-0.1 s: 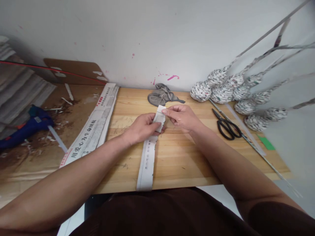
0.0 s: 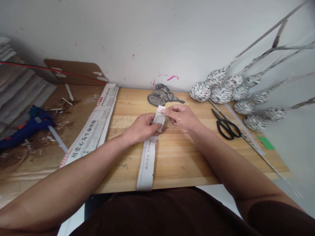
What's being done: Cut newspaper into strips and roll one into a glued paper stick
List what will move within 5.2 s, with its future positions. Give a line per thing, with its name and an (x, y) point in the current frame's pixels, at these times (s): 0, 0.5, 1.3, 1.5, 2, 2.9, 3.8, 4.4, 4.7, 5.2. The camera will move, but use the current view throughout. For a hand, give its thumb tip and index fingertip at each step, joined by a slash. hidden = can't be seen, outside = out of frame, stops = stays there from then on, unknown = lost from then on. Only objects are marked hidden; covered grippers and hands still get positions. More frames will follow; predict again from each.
left hand: (165, 126)/(166, 126) (169, 122)/(166, 122) (167, 124)/(165, 127) (168, 124)/(166, 128) (169, 120)/(167, 125) unknown
right hand: (161, 110)/(164, 114) (157, 112)/(165, 116) (157, 114)/(163, 117) (156, 115)/(164, 117) (156, 115)/(166, 117) (156, 116)/(164, 119) (158, 114)/(163, 120) (159, 113)/(157, 115) (161, 110)/(160, 114) (161, 113)/(157, 117)

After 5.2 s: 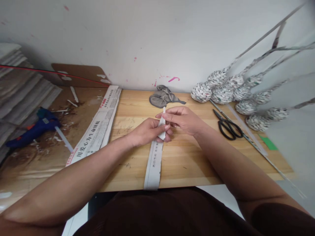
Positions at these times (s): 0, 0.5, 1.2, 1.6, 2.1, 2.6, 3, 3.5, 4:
left hand: (173, 126)/(173, 134) (175, 127)/(174, 134) (170, 121)/(173, 129) (169, 120)/(171, 127) (172, 124)/(171, 134) (170, 124)/(169, 130) (169, 123)/(169, 128) (172, 129)/(171, 135) (174, 131)/(172, 137)
right hand: (163, 113)/(159, 118) (161, 115)/(166, 119) (162, 103)/(169, 97) (165, 100)/(163, 98) (155, 118)/(162, 121) (160, 117)/(164, 118) (164, 114)/(167, 122) (163, 114)/(166, 120) (160, 115)/(170, 119)

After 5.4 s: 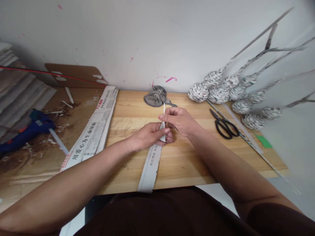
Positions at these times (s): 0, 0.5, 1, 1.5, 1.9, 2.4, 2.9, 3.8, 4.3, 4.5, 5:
left hand: (173, 129)/(174, 137) (172, 128)/(173, 137) (172, 129)/(174, 139) (173, 129)/(174, 138) (173, 129)/(174, 138) (173, 130)/(174, 140) (174, 133)/(174, 141) (173, 135)/(175, 143) stops
right hand: (158, 116)/(168, 119) (160, 115)/(165, 119) (161, 115)/(164, 118) (162, 113)/(164, 118) (162, 113)/(161, 119) (164, 111)/(168, 117) (163, 114)/(163, 119) (164, 113)/(163, 116) (165, 110)/(165, 115) (165, 112)/(167, 116) (163, 118)/(164, 122)

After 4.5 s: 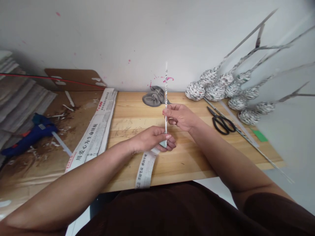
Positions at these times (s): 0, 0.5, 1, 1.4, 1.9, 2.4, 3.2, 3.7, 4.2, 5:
newspaper strip: (154, 151) (153, 149) (158, 147) (160, 145) (162, 143) (158, 131) (161, 135) (163, 138) (166, 140) (167, 139)
left hand: (174, 135)/(175, 143) (174, 134)/(174, 143) (174, 132)/(176, 140) (175, 135)/(177, 142) (174, 132)/(176, 140) (167, 121)/(170, 129) (170, 127)/(172, 135) (172, 131)/(174, 140) (174, 135)/(176, 144) (176, 136)/(176, 145)
right hand: (163, 111)/(165, 115) (161, 117)/(162, 120) (162, 111)/(163, 117) (164, 110)/(163, 116) (166, 102)/(163, 113) (153, 98)/(154, 97) (160, 115)/(158, 120) (163, 113)/(162, 117) (167, 109)/(171, 114) (171, 105)/(171, 110)

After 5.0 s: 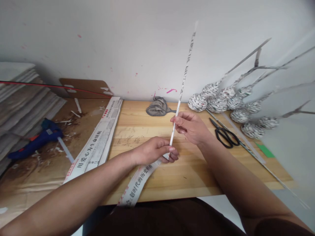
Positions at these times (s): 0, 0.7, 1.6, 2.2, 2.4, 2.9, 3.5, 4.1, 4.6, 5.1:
newspaper strip: (169, 151) (170, 150) (171, 146) (154, 121) (156, 122) (155, 122) (156, 125) (153, 123) (154, 124) (157, 126)
left hand: (178, 147)/(178, 157) (178, 148)/(180, 157) (179, 148)/(180, 157) (158, 116)/(163, 119) (158, 116)/(164, 120) (155, 115)/(162, 118) (162, 120)/(165, 120) (159, 120)/(158, 122) (158, 118)/(157, 121) (162, 123)/(161, 123)
right hand: (174, 117)/(174, 121) (175, 117)/(175, 122) (171, 120)/(168, 125) (161, 128)/(161, 126) (159, 128)/(162, 128) (163, 126)/(164, 125) (158, 128)/(161, 130) (158, 128)/(163, 132) (160, 125)/(162, 130) (160, 126)/(162, 127)

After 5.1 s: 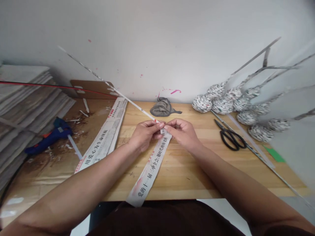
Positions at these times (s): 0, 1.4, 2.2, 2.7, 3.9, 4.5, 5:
newspaper strip: (161, 127) (159, 125) stops
left hand: (166, 123)/(165, 124) (165, 126)/(164, 127) (164, 124)/(164, 125) (167, 123)/(164, 126) (159, 118)/(158, 123) (162, 120)/(159, 123) (163, 121)/(159, 124)
right hand: (164, 127)/(166, 127) (166, 128)/(161, 123) (165, 126)/(163, 125) (166, 127)/(162, 126) (163, 129)/(158, 123) (161, 126)/(164, 131) (161, 126)/(163, 130)

